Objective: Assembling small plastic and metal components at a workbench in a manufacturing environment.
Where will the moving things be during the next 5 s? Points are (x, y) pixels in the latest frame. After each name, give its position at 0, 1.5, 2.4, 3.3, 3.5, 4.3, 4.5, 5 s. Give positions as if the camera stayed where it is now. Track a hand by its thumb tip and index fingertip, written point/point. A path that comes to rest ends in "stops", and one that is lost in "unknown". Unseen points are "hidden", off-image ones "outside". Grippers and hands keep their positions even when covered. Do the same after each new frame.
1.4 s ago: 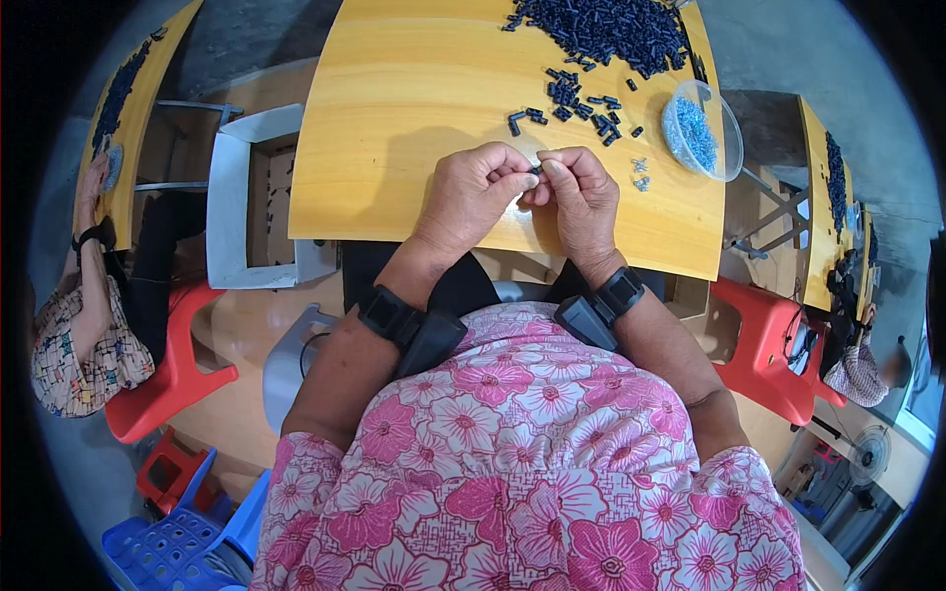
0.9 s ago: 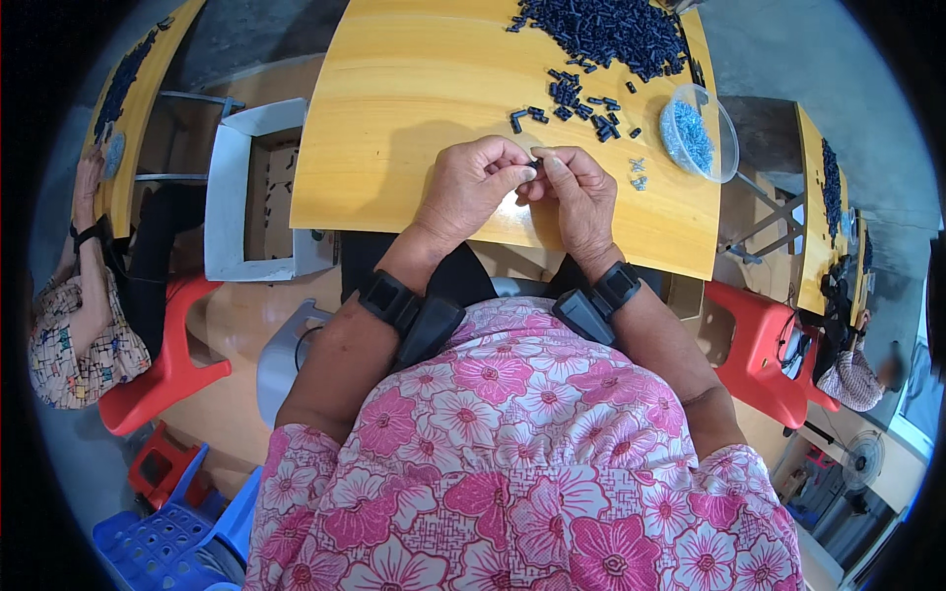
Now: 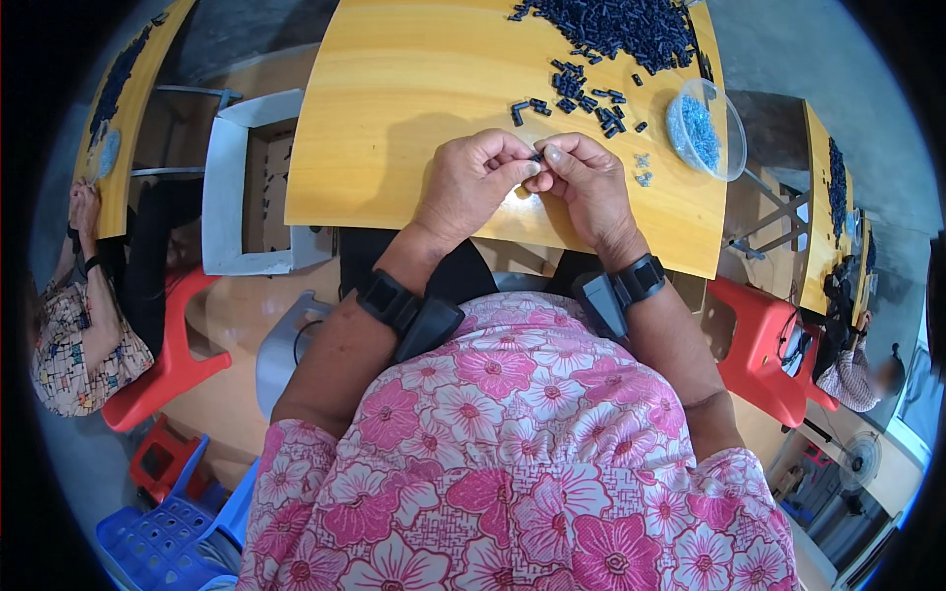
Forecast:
left hand: (531, 166)/(527, 163) (522, 165)/(521, 164) (520, 159)/(520, 157) (521, 166)/(519, 159) (521, 164)/(519, 156) (541, 198)/(537, 148) stops
right hand: (549, 150)/(538, 152) (551, 145)/(532, 153) (544, 155)/(529, 146) (546, 150)/(528, 171) (546, 152)/(528, 173) (533, 181)/(525, 165) stops

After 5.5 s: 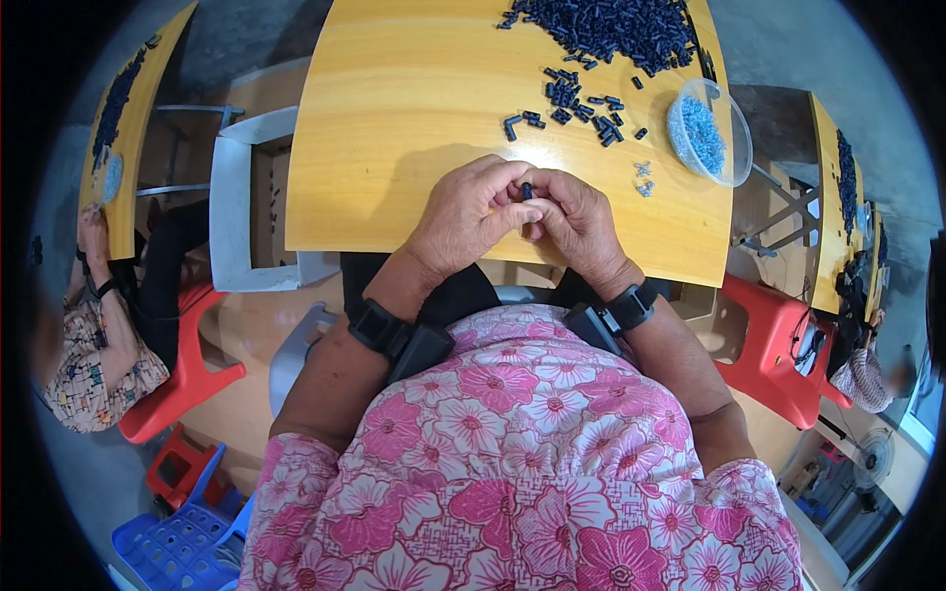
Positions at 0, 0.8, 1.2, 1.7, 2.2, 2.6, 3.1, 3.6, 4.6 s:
dark blue plastic cap: (528, 191) (744, 214) hidden hidden hidden hidden hidden hidden hidden
dark blue plastic cap: (510, 131) (510, 131) (510, 131) (510, 131) (511, 132) (518, 156) (526, 175) (526, 170) (536, 168)
left hand: (535, 211)/(533, 174) (504, 189)/(517, 157) (513, 198)/(528, 174) (488, 168)/(489, 167) (492, 172)/(487, 146) (499, 172)/(496, 141) (512, 180)/(514, 158) (520, 177)/(516, 165) (522, 174)/(516, 162)
right hand: (532, 202)/(522, 184) (727, 220)/(735, 204) (740, 260)/(748, 251) (546, 165)/(552, 156) (519, 141)/(529, 136) (528, 163)/(534, 156) (533, 178)/(533, 170) (535, 176)/(535, 168) (542, 176)/(537, 165)

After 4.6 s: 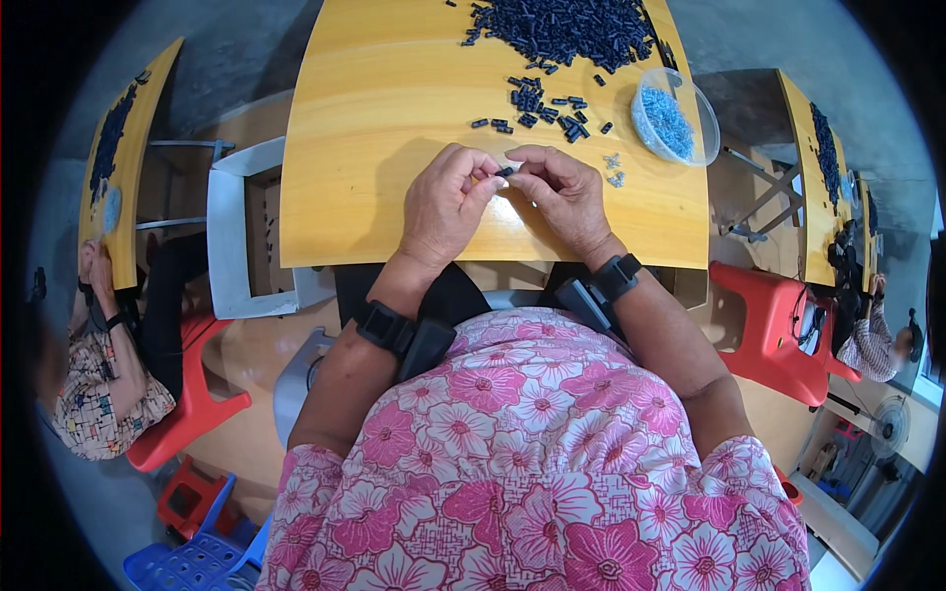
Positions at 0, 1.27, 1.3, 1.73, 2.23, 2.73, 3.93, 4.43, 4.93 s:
dark blue plastic cap: (506, 171) (507, 174) (507, 174) (501, 181) (503, 188) (499, 189) (502, 191) (504, 190) (504, 182)
small translucent insert: hidden hidden hidden hidden hidden hidden hidden (614, 156) (541, 161)
left hand: (495, 181)/(488, 169) (504, 185)/(495, 171) (502, 184)/(495, 171) (500, 183)/(495, 173) (489, 192)/(489, 183) (486, 195)/(485, 189) (490, 202)/(487, 192) (489, 198)/(488, 192) (494, 190)/(491, 184)
right hand: (515, 180)/(509, 171) (510, 182)/(509, 175) (511, 182)/(509, 175) (512, 186)/(503, 171) (503, 193)/(498, 182) (600, 199)/(600, 189) (620, 159)/(618, 156) (623, 160)/(620, 155) (556, 171)/(554, 163)

